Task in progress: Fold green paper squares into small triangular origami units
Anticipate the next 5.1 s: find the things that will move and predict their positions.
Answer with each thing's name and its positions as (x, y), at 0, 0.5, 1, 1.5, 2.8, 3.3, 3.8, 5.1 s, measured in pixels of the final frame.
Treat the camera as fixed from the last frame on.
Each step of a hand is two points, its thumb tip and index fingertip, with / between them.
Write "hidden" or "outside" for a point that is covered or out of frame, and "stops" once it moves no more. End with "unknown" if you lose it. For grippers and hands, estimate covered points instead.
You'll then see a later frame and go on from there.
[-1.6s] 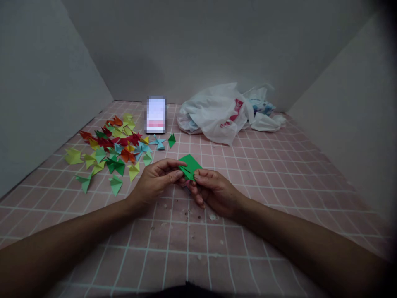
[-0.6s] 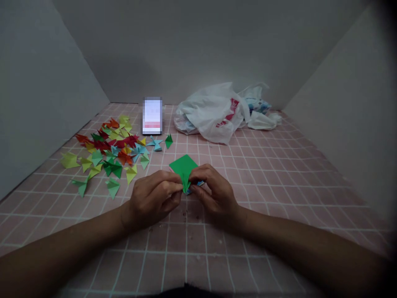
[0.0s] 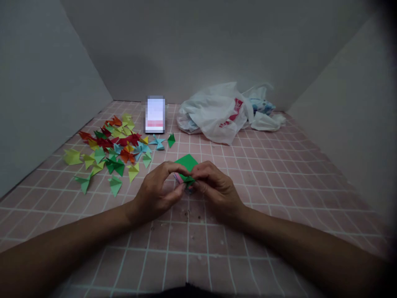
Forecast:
folded green origami paper: (188, 177) (190, 184) (187, 178) (184, 176) (186, 178) (190, 185) (194, 182) (187, 181)
left hand: (183, 183)/(188, 174) (186, 186)/(185, 186) (189, 179)/(183, 183) (186, 177)/(179, 181) (187, 180)/(188, 181) (191, 185)/(187, 185) (192, 189)/(189, 190) (183, 185)/(185, 186)
right hand: (193, 182)/(190, 184) (191, 183)/(190, 185) (190, 178)/(192, 184) (187, 184)/(193, 187) (193, 181)/(189, 180) (193, 180)/(194, 185) (190, 178)/(194, 182) (191, 186)/(190, 192)

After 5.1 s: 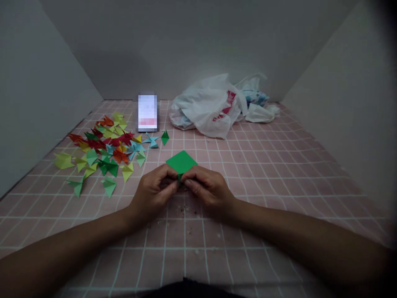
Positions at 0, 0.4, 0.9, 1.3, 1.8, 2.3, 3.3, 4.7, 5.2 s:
folded green origami paper: (180, 178) (180, 182) (181, 182) (182, 183) (181, 185) (182, 186) (181, 183) (186, 175) (183, 175)
left hand: (177, 182)/(178, 183) (177, 183)/(178, 187) (176, 183)/(178, 188) (178, 182)/(181, 188) (178, 183)/(181, 189) (178, 184)/(180, 191) (177, 182)/(179, 188) (176, 179)/(179, 184) (175, 172)/(173, 171)
right hand: (184, 182)/(184, 188) (182, 185)/(185, 188) (185, 183)/(185, 187) (185, 181)/(182, 184) (185, 185)/(182, 187) (187, 183)/(184, 190) (185, 184)/(183, 185) (187, 175)/(192, 171) (187, 173)/(191, 175)

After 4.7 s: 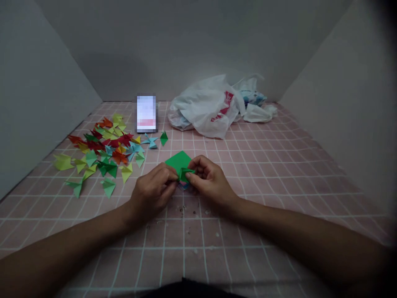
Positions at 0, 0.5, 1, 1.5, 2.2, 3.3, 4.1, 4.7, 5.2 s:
folded green origami paper: (185, 175) (181, 175) (178, 177) (180, 175) (179, 180) (182, 188) stops
left hand: (175, 179)/(177, 184) (174, 173)/(171, 171) (176, 171)/(171, 167) (175, 173)/(177, 166) (179, 177)/(175, 168) (182, 183)/(180, 179) (181, 176)/(179, 185) (185, 184)/(180, 184) (183, 184)/(177, 184)
right hand: (186, 175)/(191, 171) (185, 173)/(189, 175) (183, 172)/(186, 177) (183, 168)/(186, 177) (180, 176)/(185, 179) (184, 180)/(184, 181) (186, 183)/(185, 180) (186, 182)/(186, 181) (184, 181)/(185, 178)

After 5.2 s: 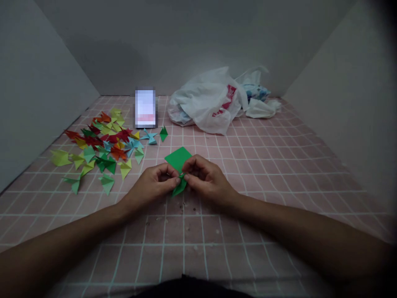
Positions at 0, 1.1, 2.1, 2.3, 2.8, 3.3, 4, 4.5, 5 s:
folded green origami paper: (180, 185) (177, 179) (181, 182) (181, 182) (181, 185) (180, 184) (181, 189) (179, 179) (174, 175)
left hand: (183, 180)/(177, 181) (178, 173)/(172, 173) (182, 176)/(177, 177) (183, 176)/(177, 180) (182, 177)/(178, 181) (182, 178)/(176, 181) (185, 185)/(179, 184) (181, 177)/(173, 173) (177, 172)/(176, 168)
right hand: (184, 177)/(185, 174) (177, 179)/(185, 180) (181, 177)/(187, 180) (181, 176)/(189, 182) (182, 175)/(189, 185) (182, 174)/(188, 181) (183, 177)/(189, 187) (182, 171)/(187, 178) (180, 184)/(177, 186)

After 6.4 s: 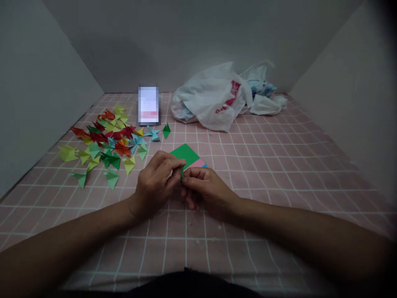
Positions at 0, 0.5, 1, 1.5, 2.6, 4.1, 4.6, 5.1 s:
folded green origami paper: (182, 175) (182, 173) (183, 173) (183, 174) (181, 184) (185, 176) stops
left hand: (178, 166)/(187, 164) (177, 163)/(186, 162) (178, 164)/(186, 162) (178, 164)/(187, 162) (184, 177)/(188, 159) (178, 170)/(180, 166) (182, 167)/(179, 161) (184, 166)/(182, 171)
right hand: (178, 180)/(185, 187) (182, 170)/(185, 186) (179, 174)/(185, 185) (181, 172)/(186, 186) (182, 174)/(183, 172) (186, 168)/(186, 172) stops

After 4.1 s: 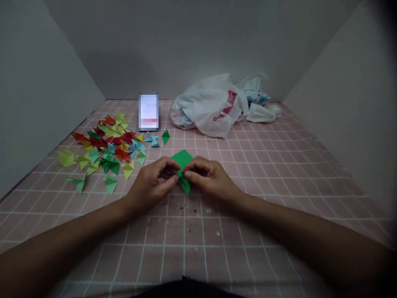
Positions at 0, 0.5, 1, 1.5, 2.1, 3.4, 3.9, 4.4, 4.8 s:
left hand: (177, 176)/(179, 172) (181, 173)/(178, 167) (183, 172)/(181, 177) stops

